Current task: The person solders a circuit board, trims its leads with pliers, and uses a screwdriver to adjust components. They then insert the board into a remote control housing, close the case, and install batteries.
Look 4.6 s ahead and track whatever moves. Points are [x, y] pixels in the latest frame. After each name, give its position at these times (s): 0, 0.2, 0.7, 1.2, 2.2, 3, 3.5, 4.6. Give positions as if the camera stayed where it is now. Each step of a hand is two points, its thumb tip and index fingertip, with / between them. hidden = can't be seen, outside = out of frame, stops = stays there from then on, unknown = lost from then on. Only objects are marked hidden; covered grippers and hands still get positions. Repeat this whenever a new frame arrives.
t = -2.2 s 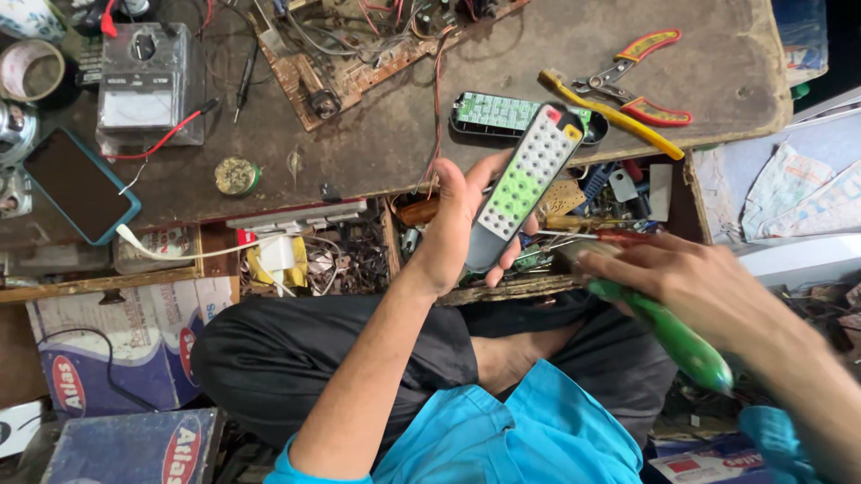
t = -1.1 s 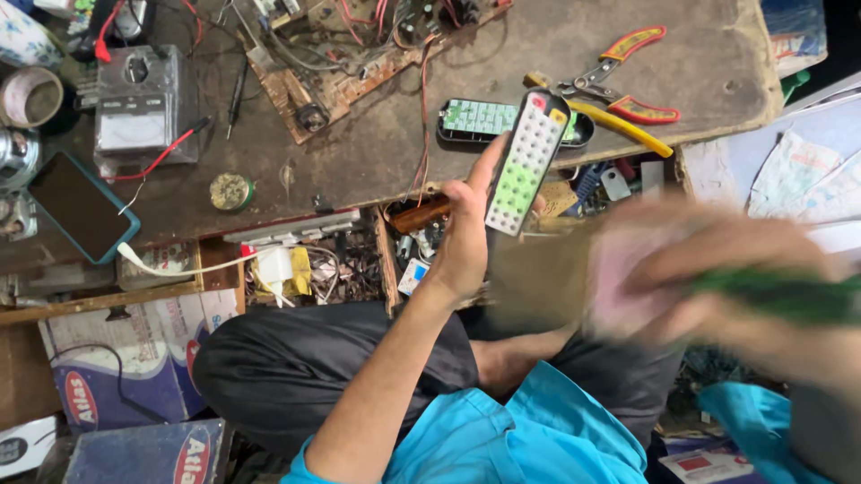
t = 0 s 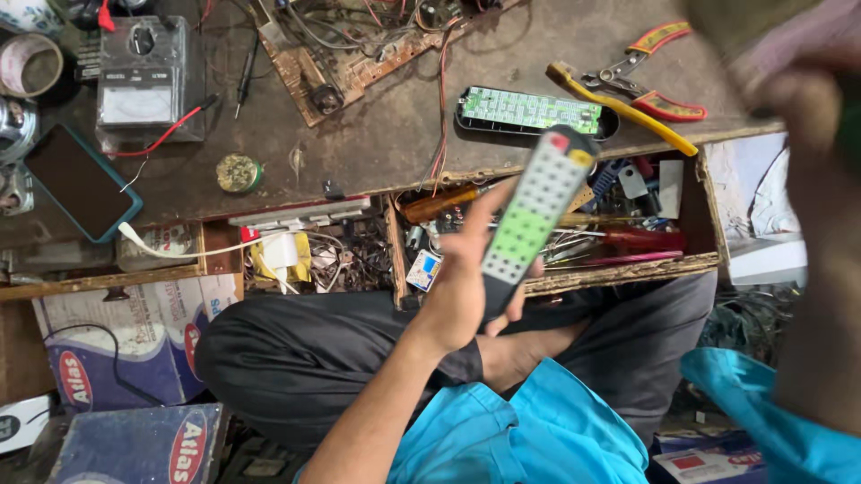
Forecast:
remote front shell with rubber keypad: [535, 218] [447, 205] [384, 147] [371, 193] [449, 234] [449, 212] [455, 203] [487, 240]
black remote housing with circuit board: [534, 114] [534, 114] [534, 114] [534, 114] [569, 154] [530, 300] [530, 307] [501, 263]
green-handled paintbrush: [807, 60] [801, 45] [681, 41] [681, 38] [654, 38] stops
left hand: [440, 243]/[515, 179] [373, 214]/[452, 192] [335, 140]/[381, 147] [366, 221]/[370, 188] [416, 236]/[443, 205] [492, 234]/[461, 195] [507, 234]/[462, 183] [493, 262]/[519, 213]
right hand: [751, 97]/[759, 82] [722, 25]/outside [674, 33]/[651, 17] [678, 42]/[637, 37] [568, 169]/[562, 135] [537, 308]/[523, 283] [532, 319]/[520, 270] [524, 293]/[535, 234]

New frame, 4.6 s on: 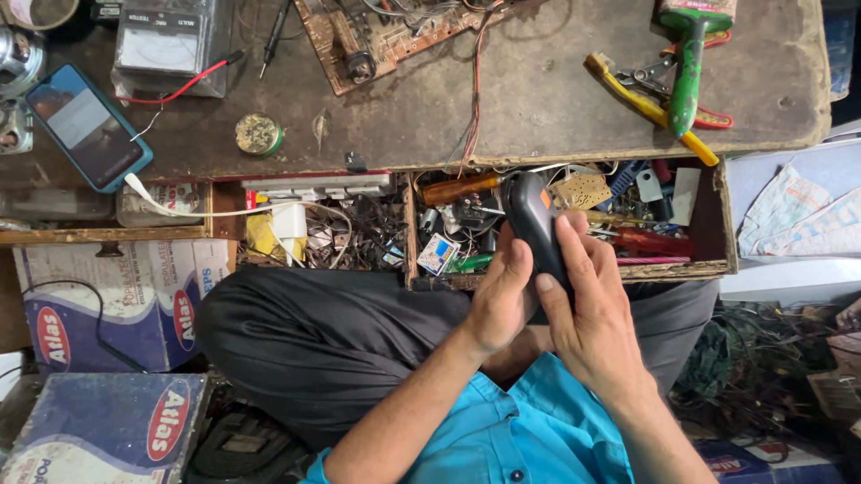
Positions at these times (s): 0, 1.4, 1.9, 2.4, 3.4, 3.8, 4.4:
remote front shell with rubber keypad: [513, 222] [365, 210] [354, 205] [343, 211] [344, 210] [339, 212] [344, 219]
black remote housing with circuit board: [538, 239] [419, 191] [411, 187] [400, 199] [401, 199] [398, 202] [402, 209]
left hand: [519, 243]/[546, 198] [366, 256]/[308, 164] [350, 248]/[290, 159] [348, 254]/[290, 158] [350, 258]/[286, 165] [349, 259]/[283, 159] [354, 265]/[292, 171]
right hand: [544, 279]/[563, 220] [413, 249]/[405, 184] [405, 244]/[399, 179] [386, 253]/[379, 188] [391, 253]/[379, 188] [384, 256]/[373, 190] [394, 264]/[375, 201]

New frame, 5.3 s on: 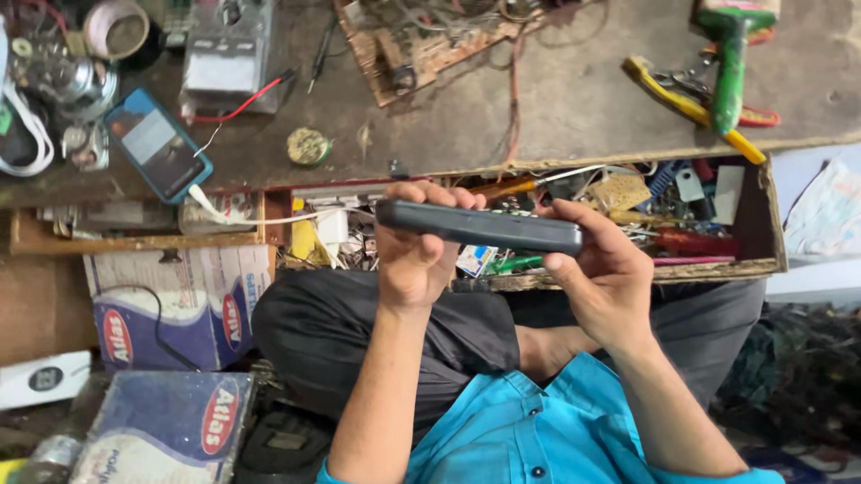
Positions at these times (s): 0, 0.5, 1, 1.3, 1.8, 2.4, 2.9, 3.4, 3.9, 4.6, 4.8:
remote front shell with rubber keypad: [478, 219] [497, 208] [515, 198] [522, 209] [514, 206] [491, 209] [476, 218] [462, 225] [458, 266] [557, 242] [559, 237]
black remote housing with circuit board: [478, 229] [510, 221] [520, 194] [526, 203] [516, 200] [493, 206] [499, 210] [467, 213] [457, 261] [556, 235] [559, 232]
left hand: [430, 247]/[421, 195] [503, 210]/[474, 153] [494, 115]/[470, 130] [412, 109]/[463, 145] [402, 104]/[440, 156] [378, 141]/[428, 170] [378, 160]/[446, 164] [339, 182]/[417, 194] [320, 213]/[391, 232] [550, 256]/[529, 215] [573, 247]/[560, 207]
right hand: [546, 259]/[560, 202] [576, 230]/[557, 221] [562, 237]/[584, 208] [562, 249]/[577, 218] [562, 240]/[577, 211] [543, 241]/[539, 209] [565, 207]/[538, 206] [533, 234]/[515, 218] [516, 304]/[523, 267] [595, 256]/[605, 221] [564, 252]/[570, 215]

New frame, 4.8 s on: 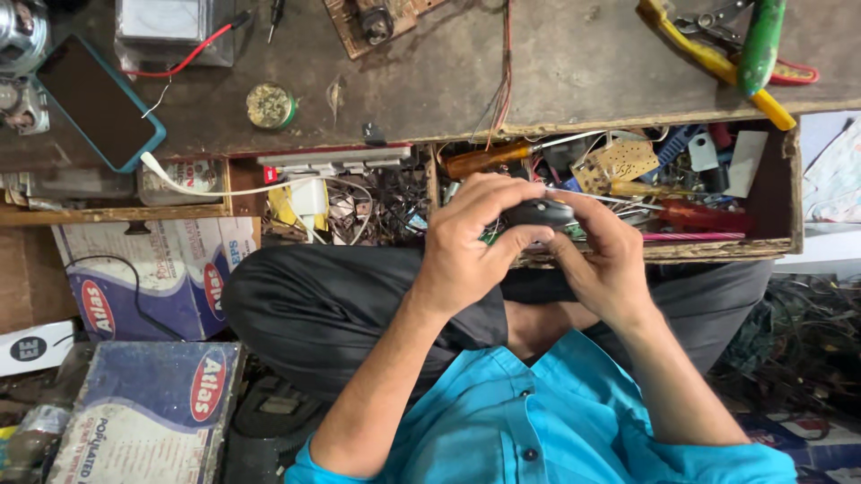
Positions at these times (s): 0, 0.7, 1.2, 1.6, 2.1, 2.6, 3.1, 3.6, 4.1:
remote front shell with rubber keypad: [538, 219] [585, 259] [600, 261] [608, 236] [618, 206] [628, 177] [549, 210] [382, 225] [189, 241]
black remote housing with circuit board: [538, 214] [585, 255] [600, 257] [654, 263] [661, 245] [629, 184] [552, 218] [295, 205] [188, 253]
red-handled screwdriver: [662, 210] [662, 210] [662, 210] [662, 210] [662, 210] [662, 210] [662, 210] [662, 210] [648, 194]
left hand: [551, 234]/[537, 188] [598, 277]/[582, 236] [606, 277]/[597, 243] [655, 283]/[662, 237] [679, 259]/[680, 223] [514, 210]/[508, 171] [465, 240]/[460, 214] [252, 273]/[263, 231] [210, 298]/[213, 244]
right hand: [545, 234]/[554, 192] [594, 258]/[597, 230] [619, 264]/[622, 233] [663, 275]/[672, 245] [667, 255]/[673, 232] [732, 207]/[715, 192] [636, 217]/[627, 190] [770, 239]/[776, 220] [616, 202]/[648, 182]

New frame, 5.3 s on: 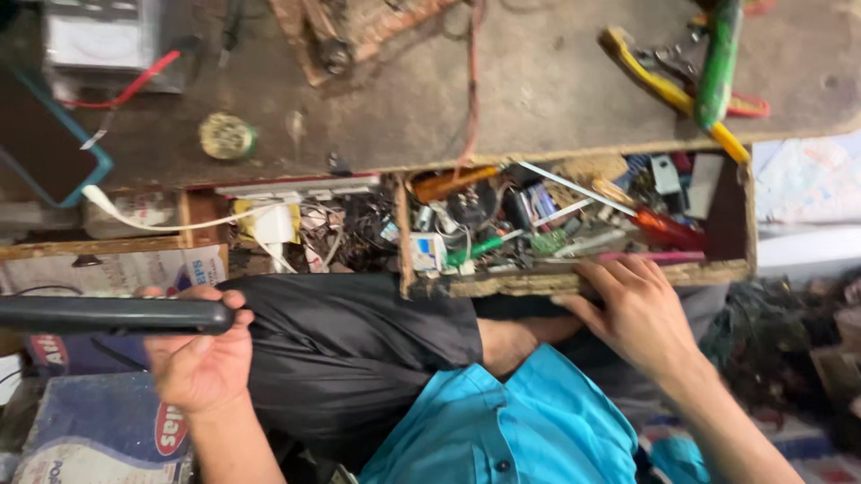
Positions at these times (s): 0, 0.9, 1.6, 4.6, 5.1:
remote front shell with rubber keypad: [114, 305] [556, 194] [539, 170] hidden hidden
black remote housing with circuit board: [114, 316] [578, 193] [563, 169] [493, 224] [576, 103]
grey analog multimeter: [108, 34] [108, 34] outside outside outside
left hand: [207, 333]/[164, 288] [184, 73]/[16, 22] [237, 1]/outside unknown
right hand: [569, 301]/[587, 267] [507, 231]/[520, 212] [506, 215]/[517, 194] [482, 255]/[508, 204] [562, 148]/[618, 82]

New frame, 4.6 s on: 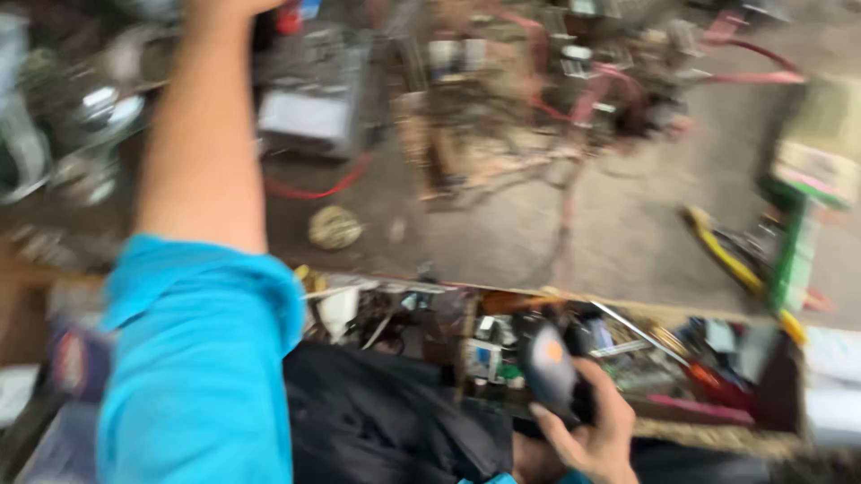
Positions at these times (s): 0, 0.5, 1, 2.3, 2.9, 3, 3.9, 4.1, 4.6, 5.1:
black remote housing with circuit board: [552, 370] [665, 291] [685, 300] stops
silver remote control: hidden hidden hidden [619, 425] [623, 443] [623, 441] [630, 407] [606, 421] [456, 308] [305, 195]
blue battery: hidden hidden hidden [586, 446] [659, 477] outside [638, 483] [629, 480] outside hidden
blue battery: hidden hidden hidden [573, 443] [577, 454] [581, 450] hidden hidden outside outside
right hand: [541, 407]/[576, 362] [654, 342]/[717, 297] [659, 416]/[710, 393] [598, 438]/[605, 427] [672, 472]/[685, 458] outside/[704, 476] [610, 457]/[614, 446] [604, 451]/[604, 437] outside outside

